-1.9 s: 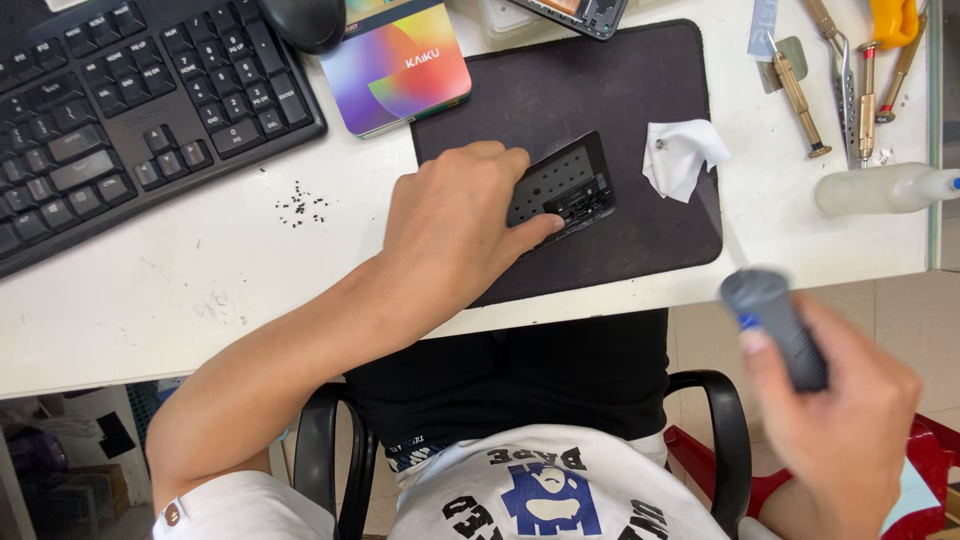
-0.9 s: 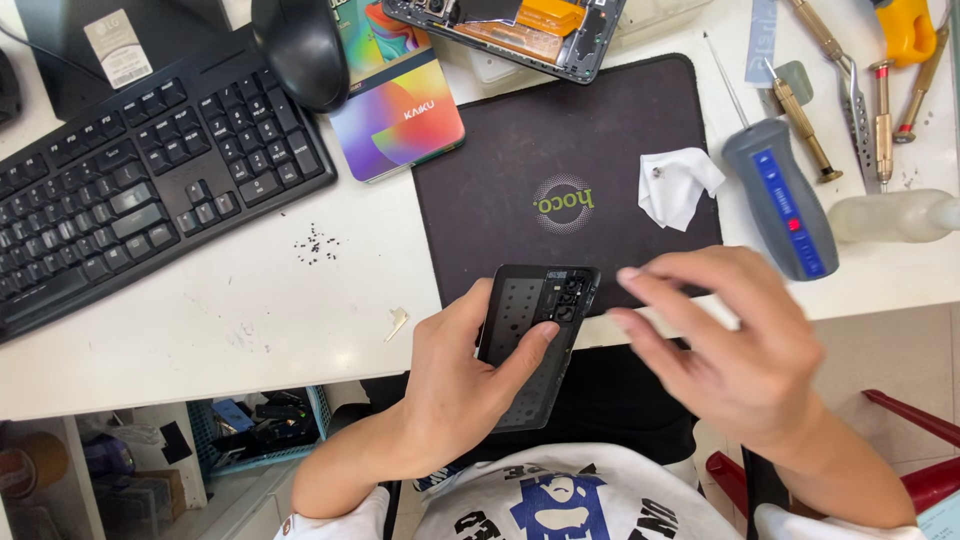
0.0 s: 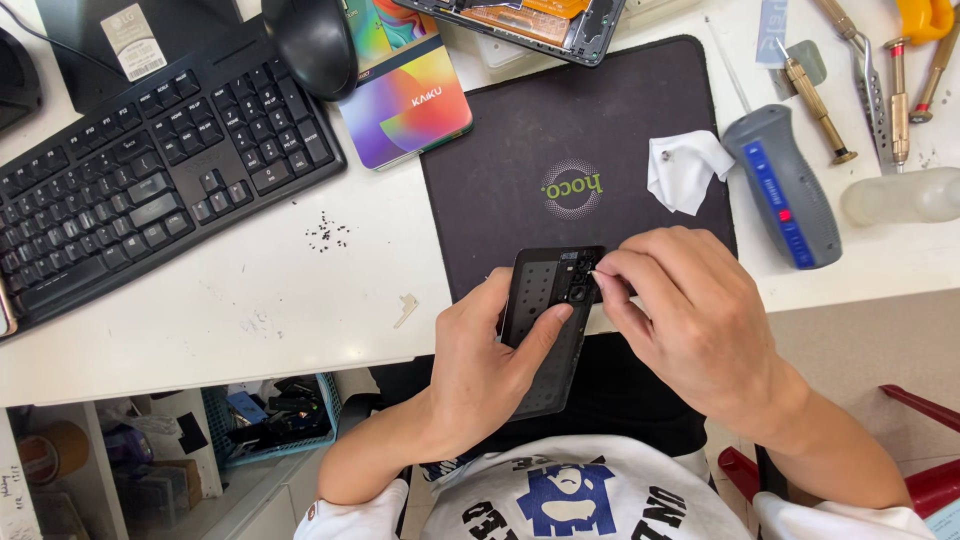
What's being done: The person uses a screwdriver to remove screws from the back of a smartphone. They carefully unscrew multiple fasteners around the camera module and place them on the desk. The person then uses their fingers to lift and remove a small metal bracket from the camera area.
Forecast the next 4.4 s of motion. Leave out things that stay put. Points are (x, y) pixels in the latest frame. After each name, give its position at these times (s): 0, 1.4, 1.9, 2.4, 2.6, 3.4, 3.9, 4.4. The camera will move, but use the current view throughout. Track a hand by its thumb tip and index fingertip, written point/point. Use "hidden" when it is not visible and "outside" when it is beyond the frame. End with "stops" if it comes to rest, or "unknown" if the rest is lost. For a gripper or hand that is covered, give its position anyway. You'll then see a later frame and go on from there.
black smartphone back cover: (546, 330) (540, 316) (543, 321) (546, 327) (547, 331) (530, 319) (521, 309) (507, 295)
black adhesive strip: hidden (587, 301) (581, 312) (590, 321) (588, 325) (573, 333) (560, 341) (548, 351)
left hand: (563, 307)/(545, 294) (554, 297)/(531, 278) (559, 302)/(535, 283) (558, 309)/(533, 289) (558, 311)/(534, 290) (546, 297)/(521, 276) (536, 284)/(510, 261) (519, 267)/(496, 243)
right hand: (606, 280)/(614, 266) (569, 348)/(599, 315) (585, 318)/(601, 318) (590, 331)/(612, 333) (585, 340)/(604, 342) (570, 359)/(582, 359) (561, 369)/(571, 372) (548, 388)/(558, 388)

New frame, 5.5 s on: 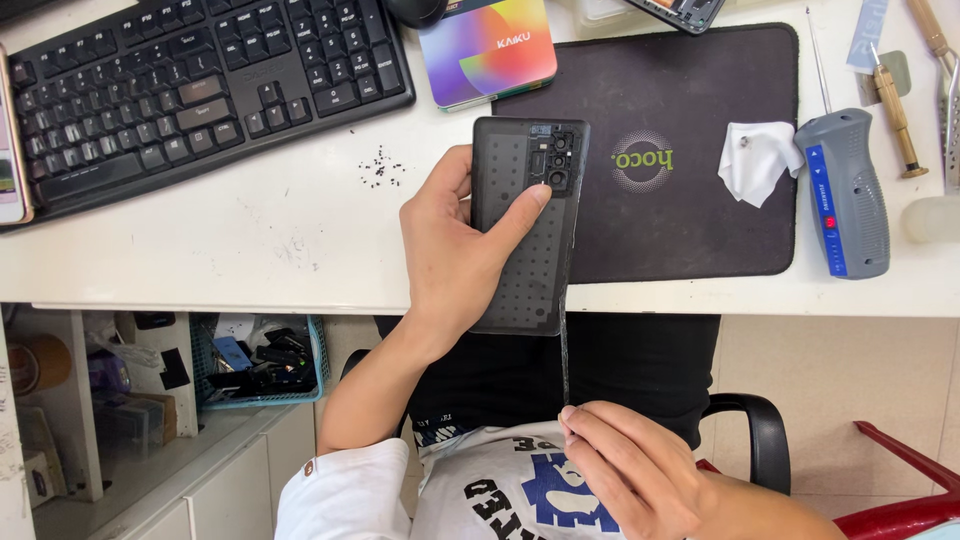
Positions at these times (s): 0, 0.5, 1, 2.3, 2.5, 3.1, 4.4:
black smartphone back cover: (522, 228) (507, 225) (504, 220) (291, 201) (331, 209) (395, 232) (561, 304)
black adhesive strip: (564, 357) (554, 371) (551, 378) (467, 192) (459, 183) hidden (452, 131)
left hand: (542, 191)/(521, 163) (524, 185)/(503, 154) (521, 181)/(499, 147) (303, 160)/(275, 118) (349, 176)/(325, 123) (421, 207)/(395, 154) (491, 262)/(526, 235)
right hand: (562, 424)/(575, 425) (554, 455)/(561, 458) (547, 469)/(555, 473) (445, 205)/(451, 189) (440, 186)/(443, 177) (449, 170)/(446, 158) (436, 137)/(445, 130)

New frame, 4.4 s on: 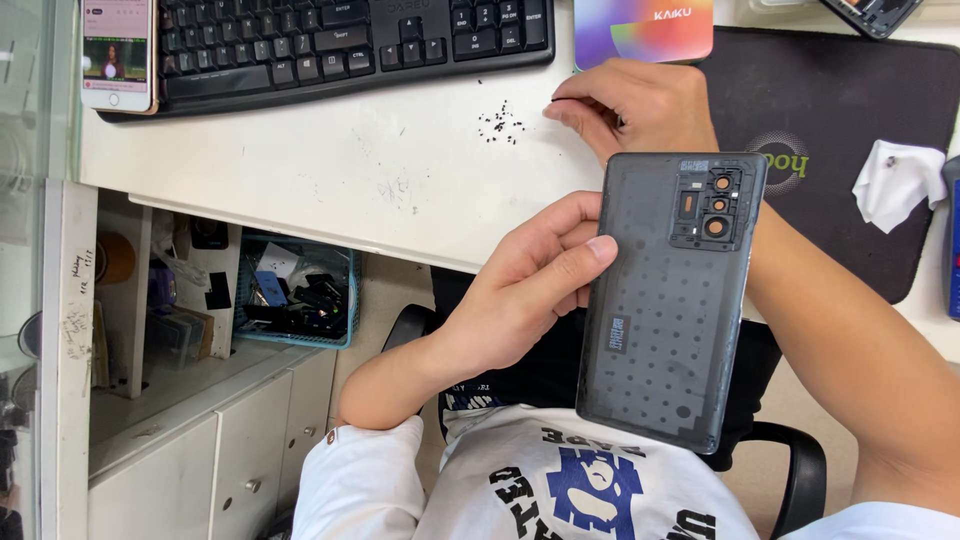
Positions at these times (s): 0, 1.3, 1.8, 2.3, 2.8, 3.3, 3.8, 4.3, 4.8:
black smartphone back cover: (669, 297) (668, 317) (699, 263) (721, 213) (709, 192) stops
gray and blue electric screwdriver tool: (953, 233) (953, 233) outside outside (851, 397) (831, 388) (821, 385) (824, 385) (811, 392)
left hand: (603, 241)/(640, 220) (630, 281)/(664, 251) (748, 246)/(745, 224) (758, 225)/(757, 166) (740, 201)/(726, 151) stops
right hand: (553, 102)/(563, 96) (690, 106)/(674, 78) (952, 280)/outside (958, 359)/outside (834, 405)/(874, 347) (819, 408)/(845, 345) (799, 408)/(831, 340) (799, 407)/(835, 343) (792, 411)/(825, 343)

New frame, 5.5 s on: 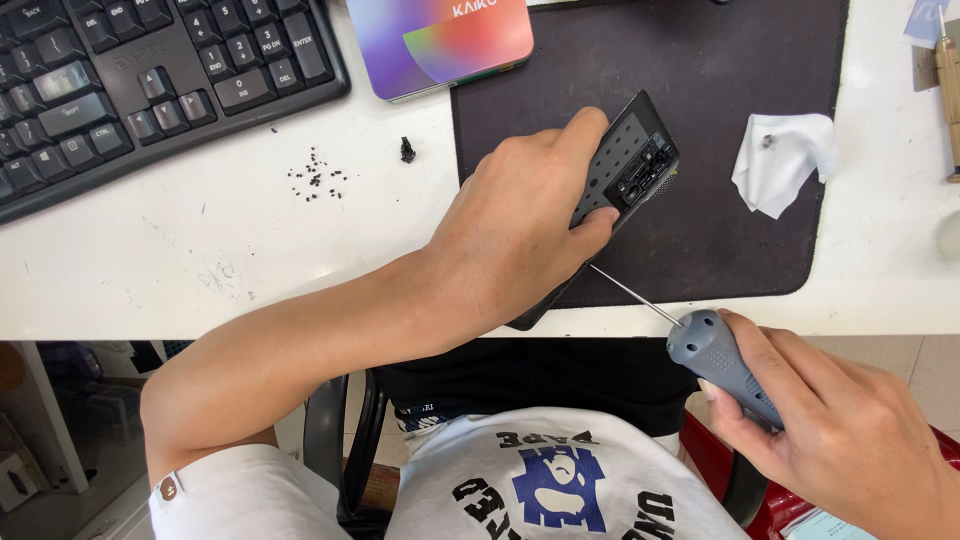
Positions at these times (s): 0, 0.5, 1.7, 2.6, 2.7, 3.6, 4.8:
black smartphone back cover: (578, 212) (577, 211) (576, 207) (577, 206) (576, 206) (575, 207) (612, 201)
gray and blue electric screwdriver tool: (730, 370) (727, 373) (721, 375) (719, 378) (719, 378) (716, 381) (707, 404)
left hand: (608, 212)/(591, 169) (608, 211)/(587, 170) (606, 207)/(588, 164) (607, 208)/(590, 165) (607, 208)/(590, 165) (606, 209)/(588, 164) (604, 357)/(620, 358)
right hand: (714, 403)/(741, 326) (715, 402)/(741, 327) (708, 408)/(733, 327) (704, 409)/(729, 328) (703, 408)/(731, 327) (703, 413)/(729, 332) (675, 394)/(725, 364)

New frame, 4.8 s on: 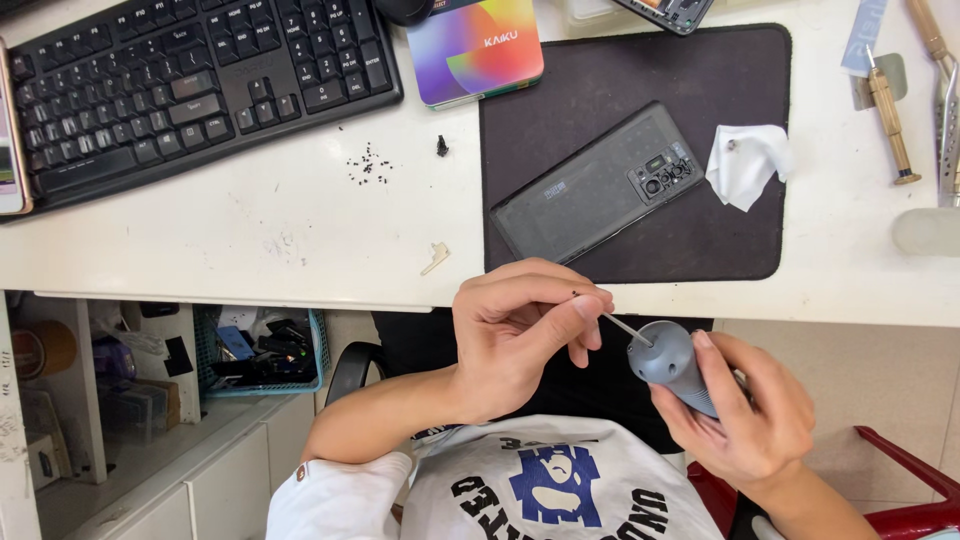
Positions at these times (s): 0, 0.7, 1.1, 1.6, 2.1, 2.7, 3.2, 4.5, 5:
gray and blue electric screwdriver tool: (687, 375) (758, 357) (783, 339) (827, 334) (800, 334) (782, 340) (773, 345) (749, 351) (747, 351)
left hand: (586, 302)/(599, 303) (375, 200)/(389, 183) (385, 184)/(382, 170) (513, 221)/(514, 124) (587, 230)/(567, 176) (591, 225)/(559, 187) stops
right hand: (661, 372)/(699, 333) (722, 355)/(780, 315) (751, 339)/(805, 300) (805, 338)/(848, 279) (779, 353)/(811, 297) (767, 359)/(793, 302) (757, 362)/(790, 308) (736, 376)/(770, 316) (736, 378)/(768, 317)

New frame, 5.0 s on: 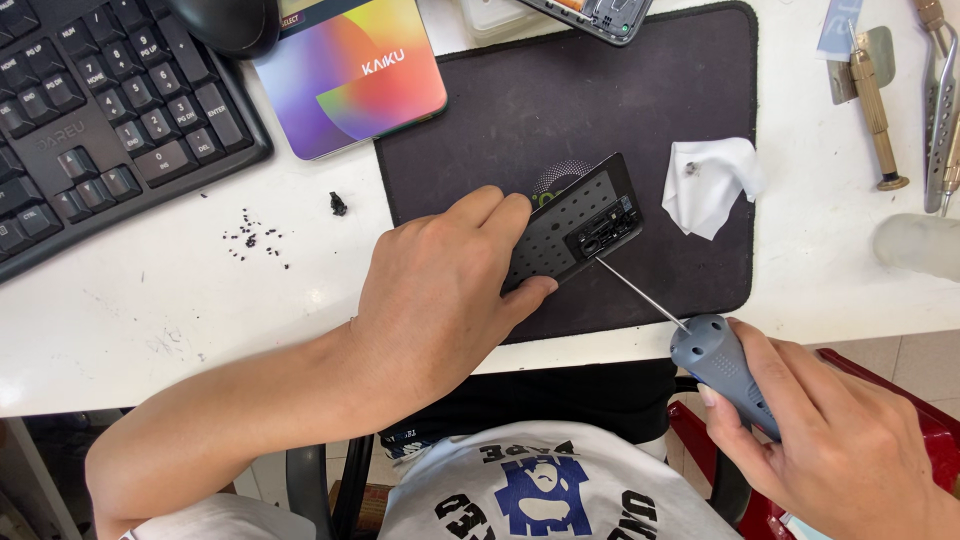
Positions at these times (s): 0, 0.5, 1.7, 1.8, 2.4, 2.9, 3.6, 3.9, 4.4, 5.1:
gray and blue electric screwdriver tool: (729, 376) (728, 377) (706, 386) (710, 385) (741, 368) (738, 369) (741, 368) (749, 366) (754, 361) (778, 355)
left hand: (543, 292)/(503, 255) (543, 292)/(505, 255) (545, 290)/(504, 253) (544, 290)/(503, 254) (546, 289)/(505, 251) (546, 289)/(505, 249) (545, 289)/(504, 252) (546, 288)/(505, 251) (546, 287)/(505, 249) (544, 291)/(516, 215)
right hand: (719, 406)/(750, 337) (716, 408)/(749, 336) (694, 415)/(726, 342) (695, 413)/(726, 340) (728, 394)/(766, 329) (728, 395)/(766, 327) (731, 394)/(768, 326) (736, 387)/(773, 320) (735, 380)/(772, 317) (757, 373)/(793, 319)

